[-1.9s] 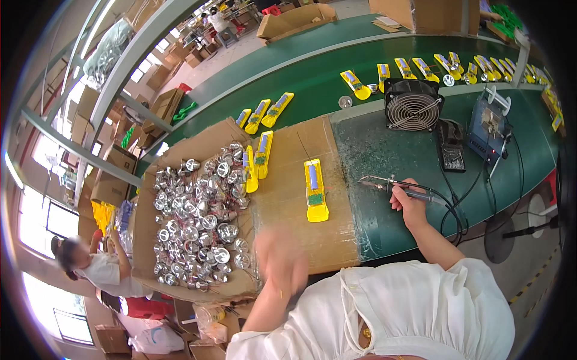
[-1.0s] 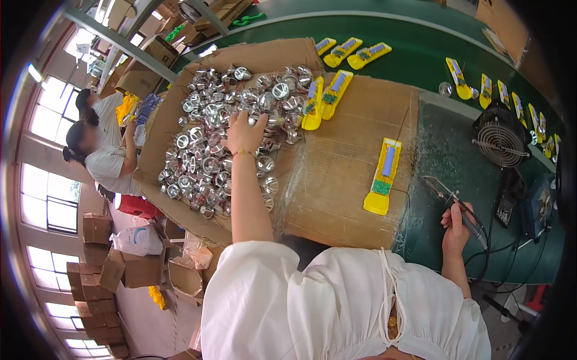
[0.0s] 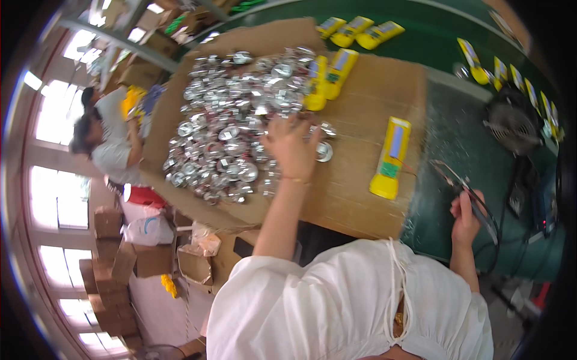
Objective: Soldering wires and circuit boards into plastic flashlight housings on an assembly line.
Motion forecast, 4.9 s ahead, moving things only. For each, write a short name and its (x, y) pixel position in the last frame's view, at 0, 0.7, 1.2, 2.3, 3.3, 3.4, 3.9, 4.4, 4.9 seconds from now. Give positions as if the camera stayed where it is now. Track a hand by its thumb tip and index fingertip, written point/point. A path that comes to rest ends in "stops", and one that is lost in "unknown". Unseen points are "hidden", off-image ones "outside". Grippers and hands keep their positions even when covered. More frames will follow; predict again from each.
soldering iron: (469, 196) (448, 208) (444, 217) (440, 210) (443, 216) (443, 216) (438, 217) (453, 214) (474, 212)
yellow flashlight housing: (391, 157) (391, 157) (391, 157) (391, 157) (391, 157) (391, 157) (391, 157) (391, 157) (424, 110)
silver reflector with wires: hidden (365, 195) hidden hidden (374, 181) (375, 182) (373, 181) (398, 165) (421, 148)
left hand: (317, 128)/(309, 122) (372, 176)/(370, 177) (376, 182)/(373, 184) (375, 180)/(372, 185) (379, 181)/(375, 180) (380, 183)/(376, 181) (381, 187)/(378, 184) (381, 183)/(375, 182) (402, 123)/(398, 125)
right hand: (466, 191)/(464, 191) (436, 205)/(441, 197) (430, 210)/(435, 205) (426, 198)/(429, 197) (431, 206)/(434, 202) (430, 205)/(434, 201) (427, 207)/(431, 204) (443, 203)/(445, 202) (462, 196)/(463, 197)

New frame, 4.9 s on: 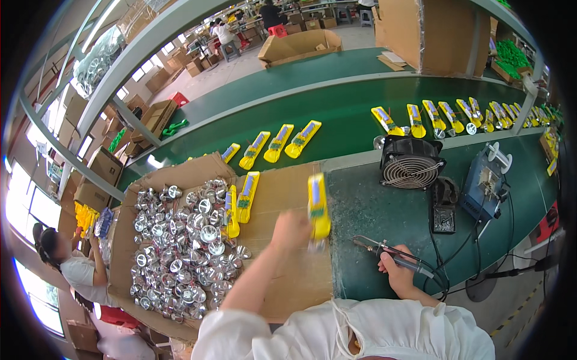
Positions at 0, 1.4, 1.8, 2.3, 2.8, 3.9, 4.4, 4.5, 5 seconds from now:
soldering iron: (400, 258) (391, 267) (369, 279) (365, 277) hidden (364, 272) (364, 270) (370, 268) (395, 261)
yellow flashlight housing: (317, 206) (365, 130) stops
yellow flashlight housing: (303, 139) (303, 139) (303, 139) (303, 139) (303, 139) (303, 139) (303, 139) (303, 139) (312, 242)
silver reflector with wires: (316, 245) (349, 144) stops
silver reflector with wires: hidden hidden hidden (293, 277) (294, 276) hidden hidden hidden (303, 286)
left hand: (308, 220)/(306, 223) (278, 274)/(273, 273) (304, 271)/(302, 271) (306, 272)/(303, 271) (307, 270)/(304, 271) (303, 268)/(299, 268) (302, 269)/(300, 270) (302, 268)/(300, 270) (304, 260)/(300, 263)
right hand: (382, 254)/(385, 253) (380, 263)/(382, 258) (351, 276)/(356, 271) (348, 274)/(353, 270) unknown

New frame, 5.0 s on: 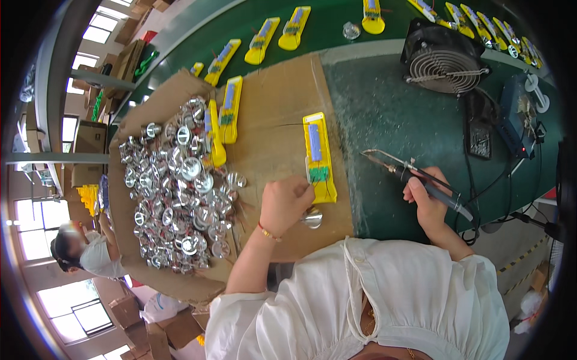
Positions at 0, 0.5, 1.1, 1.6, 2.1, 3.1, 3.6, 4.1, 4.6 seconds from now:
soldering iron: (424, 186) (422, 185) (424, 172) (421, 195) (404, 204) (394, 203) (394, 202) (395, 201) (402, 200)
yellow flashlight housing: (318, 157) (337, 27) stops
yellow flashlight housing: (294, 28) (293, 23) (317, 159) stops
silver reflector with wires: (312, 218) (322, 50) stops
silver reflector with wires: (236, 180) (236, 180) (236, 180) (241, 183) (292, 222) hidden hidden hidden (300, 211)
left hand: (310, 181)/(306, 185) (298, 40)/(282, 33) (270, 202)/(256, 194) (239, 168)/(231, 173) (291, 190)/(292, 189) (310, 190)/(306, 190) (310, 188)/(308, 190) (311, 186)/(308, 189) (311, 192)/(307, 190)
right hand: (412, 178)/(413, 173) (406, 177)/(409, 174) (418, 166)/(417, 162) (410, 186)/(410, 182) (384, 199)/(387, 191) (372, 198)/(376, 191) (373, 197)/(378, 191) (373, 196)/(378, 189) (383, 193)/(386, 188)

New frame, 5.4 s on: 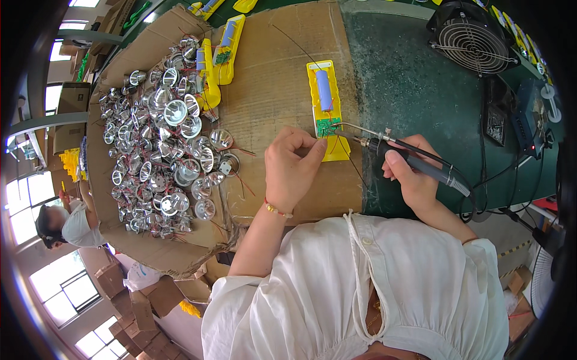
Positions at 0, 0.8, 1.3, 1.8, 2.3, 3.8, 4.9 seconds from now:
soldering iron: (410, 160) (415, 156) (438, 155) (428, 154) (441, 145) (424, 161) (407, 151)
yellow flashlight housing: outside outside outside outside (315, 33) (314, 100) (314, 100)
silver reflector with wires: hidden hidden hidden hidden hidden (264, 165) (303, 163)
left hand: (321, 141)/(317, 144) (321, 140)/(316, 147) (309, 135)/(310, 139) outside (305, 63)/(304, 66) (224, 133)/(225, 124) (307, 128)/(303, 133)
right hand: (390, 151)/(392, 146) (395, 145)/(395, 141) (426, 145)/(424, 140) (418, 149)/(421, 146) (434, 138)/(431, 134) (403, 150)/(406, 144) (388, 141)/(390, 134)

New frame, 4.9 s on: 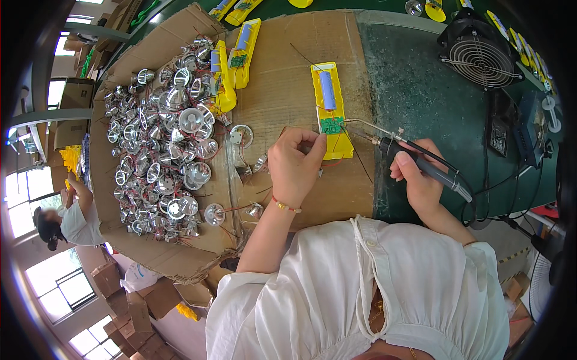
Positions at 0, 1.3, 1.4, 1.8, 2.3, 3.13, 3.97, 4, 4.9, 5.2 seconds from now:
soldering iron: (417, 162) (415, 167) (420, 165) (432, 165) (437, 165) (447, 160) (419, 174) (418, 174) (426, 171) (418, 167)
yellow flashlight housing: (330, 110) (330, 110) (330, 110) (330, 110) (357, 15) outside stops
silver reflector with wires: (317, 171) hidden hidden hidden (336, 58) outside stops
left hand: (321, 136)/(316, 141) (329, 141)/(324, 139) (329, 141)/(324, 139) (325, 139)/(321, 138) (352, 23)/(340, 27) (316, 151)/(287, 139) (327, 139)/(321, 140) (328, 139)/(322, 142) (329, 140)/(322, 140) (326, 135)/(320, 138)
right hand: (400, 152)/(402, 145) (393, 158)/(396, 151) (399, 156)/(402, 150) (413, 154)/(415, 149) (423, 157)/(427, 152) (435, 148)/(436, 143) (396, 163)/(400, 156) (395, 162)/(400, 156) (406, 159)/(407, 154) (398, 159)/(401, 152)

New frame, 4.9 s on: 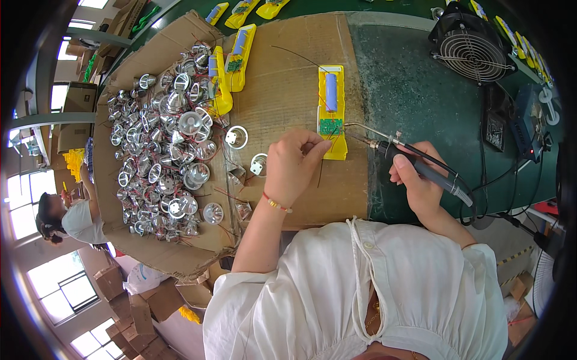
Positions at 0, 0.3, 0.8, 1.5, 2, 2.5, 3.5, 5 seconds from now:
soldering iron: (418, 166) (411, 163) (404, 157) (406, 156) (433, 164) (437, 160) (441, 149) (401, 185)
yellow flashlight housing: (332, 112) (332, 112) (332, 112) (332, 112) (329, 109) (345, 34) outside hidden
left hand: (323, 139)/(316, 140) (319, 135)/(314, 138) (320, 135)/(314, 142) (318, 133)/(312, 142) (333, 134)/(311, 142) (348, 55)/(318, 62) (270, 149)/(248, 144) unknown
right hand: (398, 155)/(400, 150) (390, 155)/(394, 149) (381, 148)/(384, 145) (385, 148)/(387, 143) (422, 153)/(421, 151) (424, 151)/(425, 149) (432, 141)/(431, 138) (379, 174)/(386, 166)

